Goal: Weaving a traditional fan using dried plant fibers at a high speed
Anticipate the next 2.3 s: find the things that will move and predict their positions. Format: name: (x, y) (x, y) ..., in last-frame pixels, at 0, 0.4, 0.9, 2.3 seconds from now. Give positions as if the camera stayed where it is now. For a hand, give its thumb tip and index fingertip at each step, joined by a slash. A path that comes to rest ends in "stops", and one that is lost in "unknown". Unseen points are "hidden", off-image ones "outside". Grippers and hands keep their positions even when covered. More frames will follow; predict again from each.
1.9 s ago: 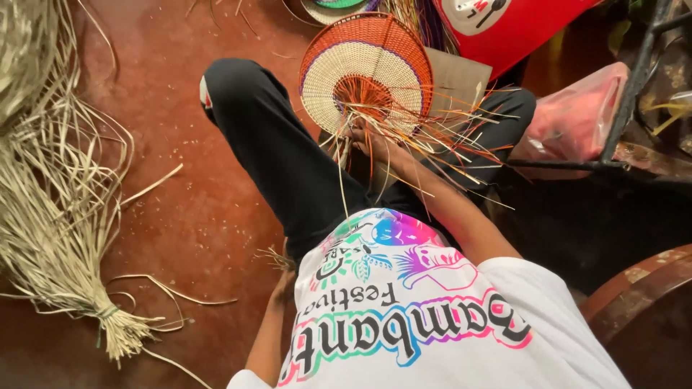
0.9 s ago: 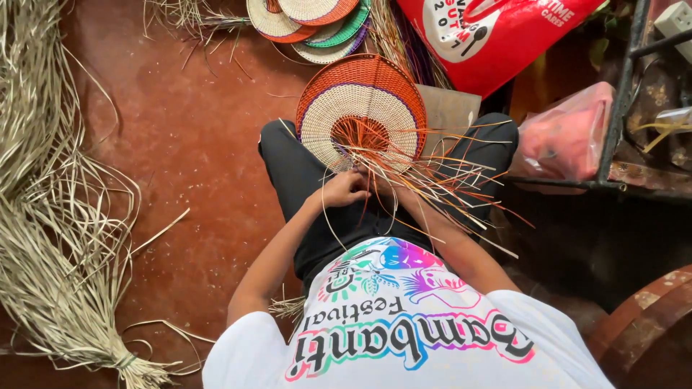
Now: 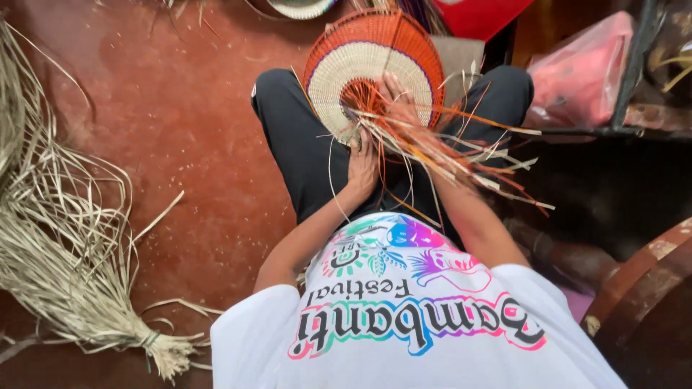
round orange and cream woven fan: (372, 82) (375, 87) (371, 92) (391, 99)
left hand: (374, 153)/(374, 134) (368, 157)/(363, 133) (365, 146)/(346, 124) (378, 101)/(383, 86)
right hand: (371, 118)/(378, 78) (357, 120)/(356, 114) (361, 117)/(353, 109) (384, 103)/(392, 100)

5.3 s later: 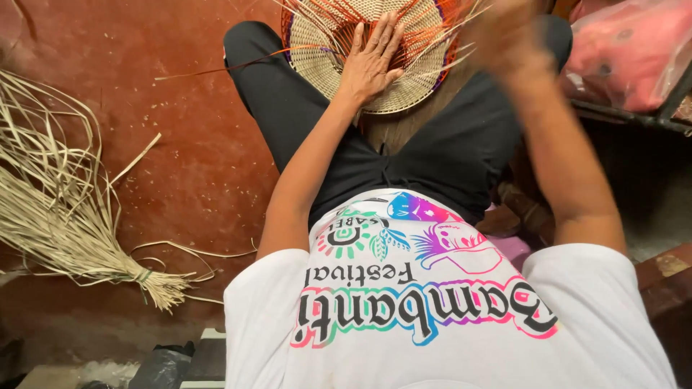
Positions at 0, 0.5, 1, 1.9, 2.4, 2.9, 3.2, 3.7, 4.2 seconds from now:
round orange and cream woven fan: (370, 39) (366, 37) (364, 32) (366, 28) (360, 24) (350, 11) (354, 9) (358, 18) (364, 19)
left hand: (408, 73)/(401, 26) (408, 81)/(397, 24) (322, 69)/(321, 55) (355, 67)/(336, 7) (357, 41)/(349, 28) (407, 72)/(392, 12) (407, 74)/(405, 36) (342, 33)/(341, 32) (335, 26)/(330, 4)
right hand: (422, 51)/outside (475, 111)/(490, 97) (382, 54)/(378, 49) (312, 134)/(299, 120) (400, 64)/(396, 38) (402, 38)/outside (342, 14)/outside (349, 10)/outside (346, 9)/outside

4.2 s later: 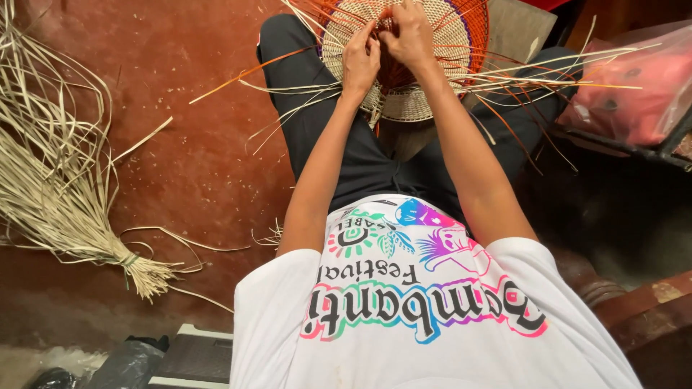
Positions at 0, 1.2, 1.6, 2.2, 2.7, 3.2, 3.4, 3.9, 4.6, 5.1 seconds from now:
left hand: (373, 43)/(373, 21) (388, 50)/(375, 16) (403, 42)/(384, 20) (388, 25)/(379, 25) (401, 41)/(397, 25) (399, 133)/(411, 119) (409, 165)/(419, 157) (380, 33)/(376, 27) (406, 216)/(397, 211) (362, 53)/(364, 45)
right hand: (387, 29)/(388, 17) (391, 12)/(392, 9) (399, 20)/(402, 6) (391, 36)/(398, 38) (400, 21)/(398, 20) (409, 38)/(394, 55) (395, 54)/(390, 58) (394, 60)/(391, 61) (389, 57)/(385, 63) (390, 66)/(386, 79)

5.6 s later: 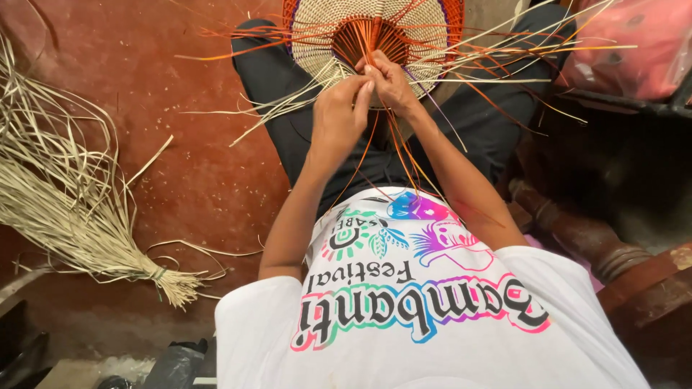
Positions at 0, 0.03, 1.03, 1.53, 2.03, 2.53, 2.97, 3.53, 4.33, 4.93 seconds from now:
round orange and cream woven fan: (372, 30) (371, 31) (377, 30) (379, 24) (388, 32) (378, 23) (368, 22) (370, 28) (381, 25) (393, 36)
left hand: (367, 87)/(365, 73) (365, 83)/(363, 70) (371, 42)/(379, 25) (385, 57)/(391, 44) (394, 55)/(397, 66) (378, 46)/(383, 63) (373, 48)/(381, 61) (373, 50)/(379, 66) (394, 62)/(400, 84) (374, 79)/(381, 91)
right hand: (367, 69)/(360, 75) (368, 71)/(362, 76) (392, 19)/(394, 16) (422, 22)/(427, 22) (339, 152)/(345, 144) (425, 92)/(442, 56) (451, 62)/(448, 53) (491, 93)/(519, 50) (395, 51)/(390, 44) (397, 63)/(395, 66)

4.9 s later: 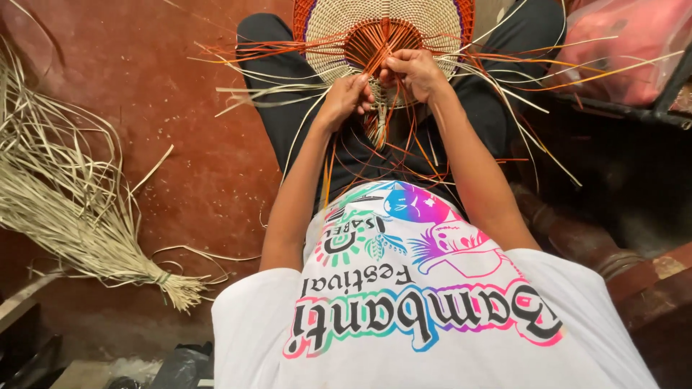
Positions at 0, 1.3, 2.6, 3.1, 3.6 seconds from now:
left hand: (366, 76)/(374, 88) (381, 43)/(378, 57) (385, 48)/(390, 51) (389, 41)/(396, 51) (397, 49)/(402, 60)
right hand: (388, 59)/(387, 62) (387, 57)/(387, 68) (382, 37)/(373, 40) (406, 118)/(409, 108) (427, 30)/(452, 20)

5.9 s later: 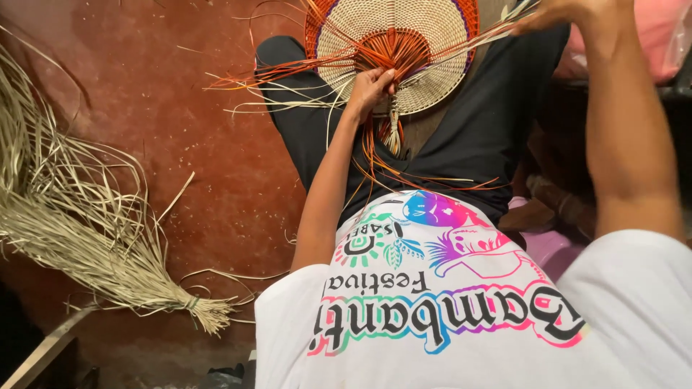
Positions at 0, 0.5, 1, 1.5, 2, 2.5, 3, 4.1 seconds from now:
left hand: (394, 72)/(397, 82) (393, 75)/(395, 86) (395, 76)/(397, 86) (397, 75)/(396, 87) (395, 80)/(396, 84) (385, 69)/(393, 81) (386, 67)/(391, 86) (382, 69)/(382, 85)

